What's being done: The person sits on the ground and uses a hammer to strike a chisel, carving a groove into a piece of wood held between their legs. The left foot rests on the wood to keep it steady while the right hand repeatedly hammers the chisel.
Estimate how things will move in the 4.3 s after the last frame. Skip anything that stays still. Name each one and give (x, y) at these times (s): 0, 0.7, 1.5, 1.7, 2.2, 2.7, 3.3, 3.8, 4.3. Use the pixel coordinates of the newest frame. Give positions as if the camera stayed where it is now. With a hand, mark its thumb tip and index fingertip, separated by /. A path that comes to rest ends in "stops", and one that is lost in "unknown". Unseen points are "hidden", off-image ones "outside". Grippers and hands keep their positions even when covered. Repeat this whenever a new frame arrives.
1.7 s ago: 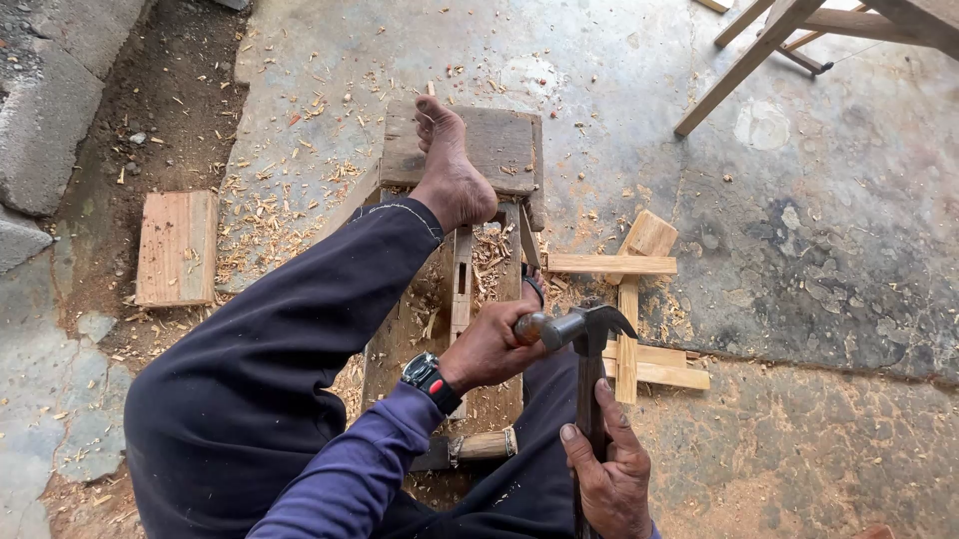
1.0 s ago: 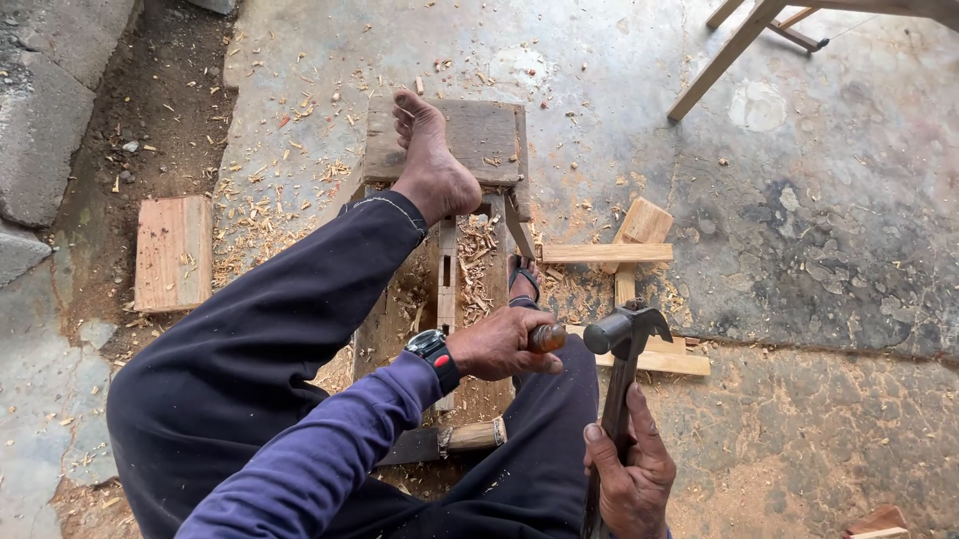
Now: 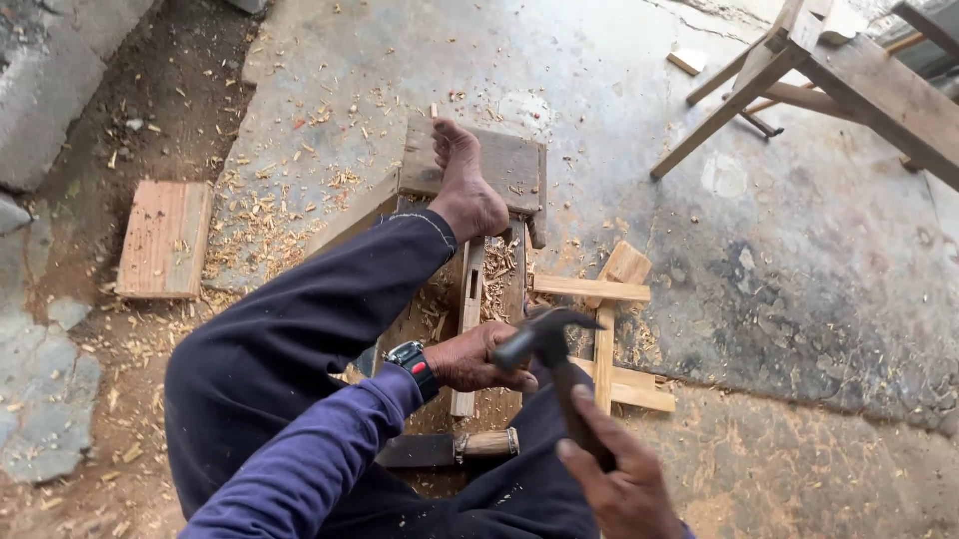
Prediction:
claw hammer: (565, 377) (730, 367) (573, 458) (567, 456) (568, 452) (575, 419) (518, 369) (565, 376) (515, 389)
narrow chisel with red-brown handle: (494, 356) (501, 357) (485, 298) (530, 400) (463, 328) (461, 341) (469, 337) (476, 333) (506, 313)
left hand: (531, 390)/(509, 373) (527, 387)/(512, 368) (531, 277)/(504, 293) (566, 407)/(531, 400) (509, 314)/(490, 332) (504, 323)/(484, 343) (501, 352)/(494, 349) (517, 330)/(499, 333) (555, 308)/(522, 324)
right hand: (566, 450)/(579, 395) (662, 433)/(688, 389) (556, 507)/(577, 468) (553, 499)/(573, 456) (557, 499)/(577, 461) (570, 475)/(592, 433) (549, 435)/(540, 370) (556, 434)/(569, 383) (509, 425)/(531, 381)

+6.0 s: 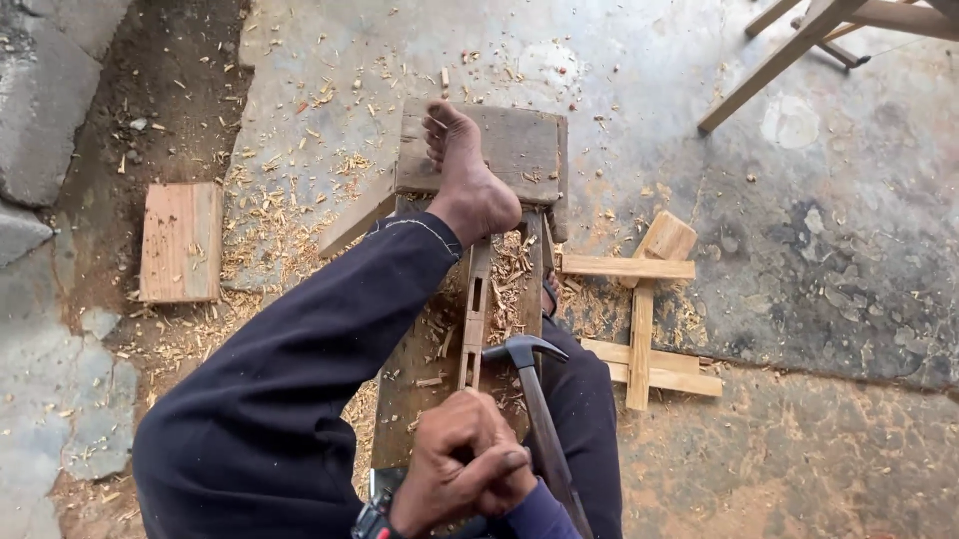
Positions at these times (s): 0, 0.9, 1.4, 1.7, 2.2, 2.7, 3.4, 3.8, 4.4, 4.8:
claw hammer: (538, 409) (538, 409) (538, 409) (538, 409) (538, 409) (532, 379) (544, 405) (607, 425) (626, 413) (613, 417)
narrow chisel with red-brown handle: (465, 446) (463, 483) (596, 518) (588, 512) (527, 425) (491, 430) stops
wide chisel with thick pale wooden handle: (387, 484) (387, 484) (387, 484) (387, 484) (387, 484) (387, 484) (387, 484) (460, 500) (486, 501) (415, 384)
left hand: (436, 101)/(436, 131) (420, 113)/(437, 124) (437, 112)/(437, 123) (442, 113)/(448, 123) (436, 111)/(445, 122) (441, 94)/(442, 117) (440, 99)/(433, 123) (437, 97)/(437, 122) (437, 97)/(442, 118) (468, 417)/(445, 394)
right hand: (481, 461)/(466, 426) (460, 421)/(453, 437) (581, 422)/(566, 407) (562, 467)/(558, 445) (505, 369)/(521, 356) (507, 353)/(516, 347) (533, 413)/(546, 416) (581, 447)/(588, 445) (615, 411)/(613, 422) (599, 400)/(602, 403)

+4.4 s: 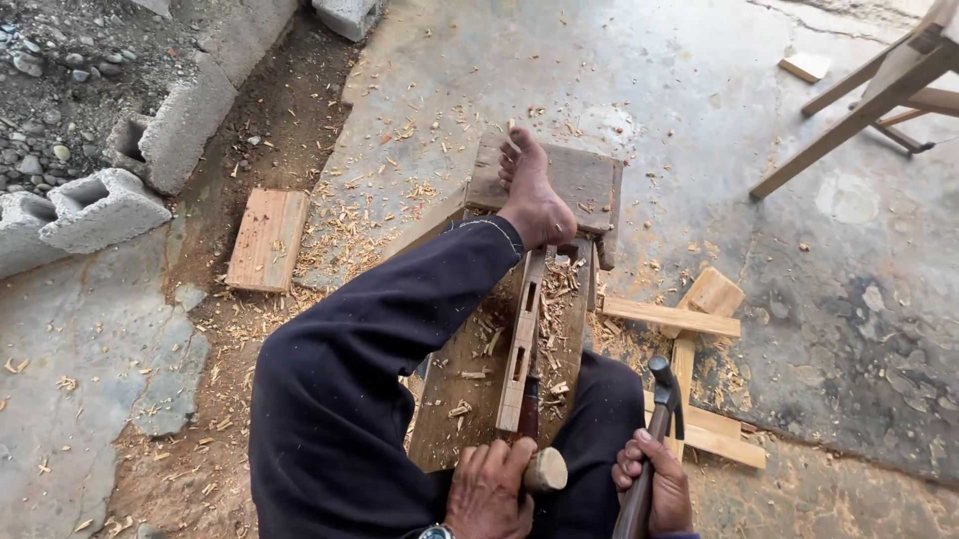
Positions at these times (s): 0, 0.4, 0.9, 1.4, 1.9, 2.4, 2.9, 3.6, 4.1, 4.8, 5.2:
claw hammer: (656, 431) (643, 439) (656, 462) (646, 450) (616, 425) (562, 360) (583, 367) (615, 390) (647, 410) (507, 356) (523, 340)
wide chisel with thick pale wooden handle: (518, 472) (462, 361) (524, 324) (505, 332) (508, 339) (504, 340) (524, 341) (503, 338) (472, 344) (416, 410) (444, 428)
left hand: (511, 127)/(509, 150) (517, 368)/(499, 352) (572, 339)/(564, 311) (547, 338)/(531, 334) (545, 347)/(531, 342) (537, 342)/(527, 336) (558, 350)/(546, 336) (548, 342)/(535, 337) (524, 347)/(513, 345) (522, 103)/(496, 123) (554, 111)/(539, 149)
right hand: (645, 433)/(643, 444) (629, 424)/(631, 428) (646, 473)/(635, 461) (633, 465)/(641, 428) (607, 452)/(625, 396) (573, 404)/(573, 336) (593, 413)/(591, 349) (612, 422)/(615, 363) (625, 424)/(641, 379) (460, 349)/(487, 352) (491, 342)/(506, 343)

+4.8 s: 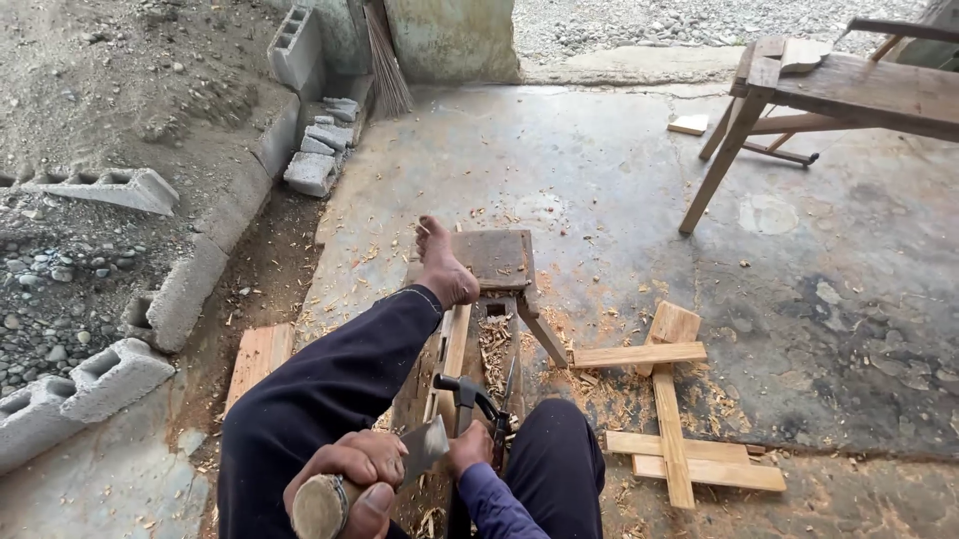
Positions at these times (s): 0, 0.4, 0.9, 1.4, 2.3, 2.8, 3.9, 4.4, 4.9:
claw hammer: (465, 422) (488, 405) (565, 427) (540, 442) (518, 521) (492, 449) outside (525, 511) outside
wide chisel with thick pale wooden handle: (367, 479) (399, 481) (403, 509) (412, 527) outside outside outside outside (316, 530)
wooden strip with two mortise slots: (454, 359) (454, 359) (454, 359) (454, 359) (454, 359) (450, 387) (354, 402) stops
left hand: (423, 214)/(417, 233) (443, 214)/(453, 243) (437, 219)/(436, 233) (428, 223)/(433, 236) (425, 221)/(435, 234) (432, 224)/(441, 236) outside outside (348, 538)/(335, 527)
right hand: (433, 431)/(462, 429) (468, 420)/(484, 419) (533, 416)/(544, 420) (517, 442)/(536, 441) (513, 536)/(514, 509) (457, 467)/(488, 446) outside (499, 530)/(525, 510) outside/(531, 535)

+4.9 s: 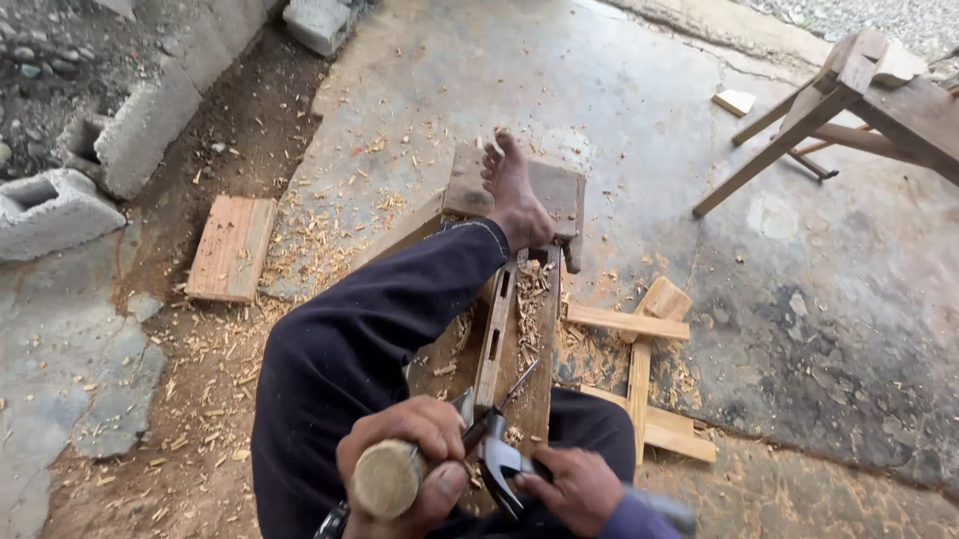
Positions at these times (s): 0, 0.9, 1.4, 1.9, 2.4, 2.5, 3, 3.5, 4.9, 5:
claw hammer: (539, 479) (585, 447) (615, 426) (579, 312) (529, 289) (571, 275) (644, 297) (566, 326) (544, 320) (573, 292)
wide chisel with thick pale wooden handle: (415, 452) (491, 324) (491, 328) (477, 318) (492, 324) (492, 318) (501, 328) stops
left hand: (455, 469)/(437, 453) (533, 329)/(520, 327) (531, 334)/(518, 330) (517, 328)/(505, 319) (522, 325)/(513, 310) (536, 324)/(528, 307) (534, 336)/(521, 330) (542, 335)/(528, 322) (538, 337)/(528, 317) (540, 335)/(528, 325)

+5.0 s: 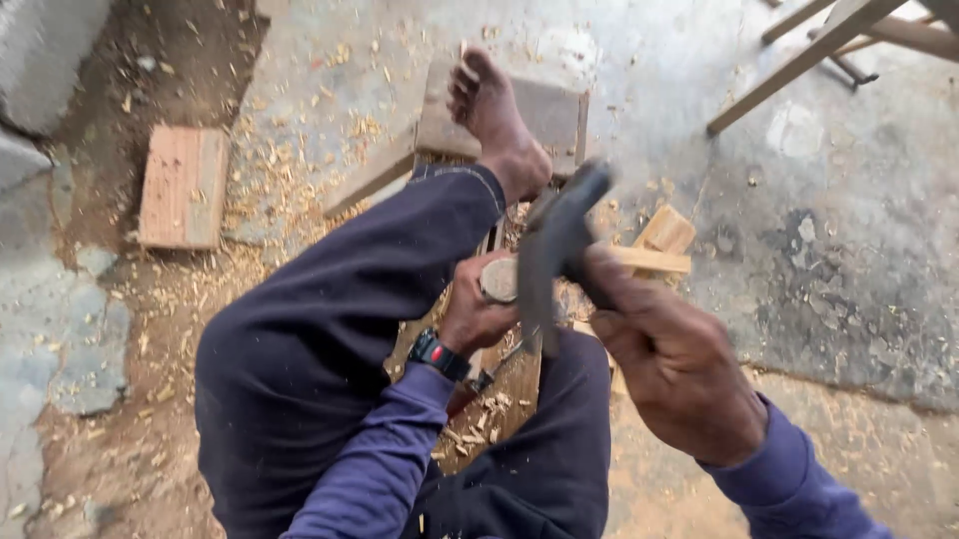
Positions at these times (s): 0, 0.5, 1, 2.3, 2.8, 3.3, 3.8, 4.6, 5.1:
claw hammer: (584, 273) (556, 308) (545, 296) (568, 295) (578, 313) (560, 320) (548, 318) (588, 275) (537, 287)
wide chisel with thick pale wooden handle: (499, 283) (498, 257) (485, 267) (483, 293) (479, 267) (484, 277) (484, 279) (483, 271) hidden
left hand: (540, 300)/(527, 285) (531, 266)/(521, 265) (535, 283)/(520, 271) (536, 305)/(523, 285) (517, 271)/(504, 266) (529, 287)/(515, 277) (529, 291)/(518, 274) (531, 287)/(527, 263) (537, 289)/(529, 278)
right hand: (587, 334)/(574, 277) (570, 348)/(560, 289) (562, 334)/(548, 275) (577, 346)/(554, 280) (589, 349)/(578, 289) (576, 360)/(567, 304) (564, 357)/(552, 301) (588, 331)/(579, 252) (570, 331)/(559, 280)

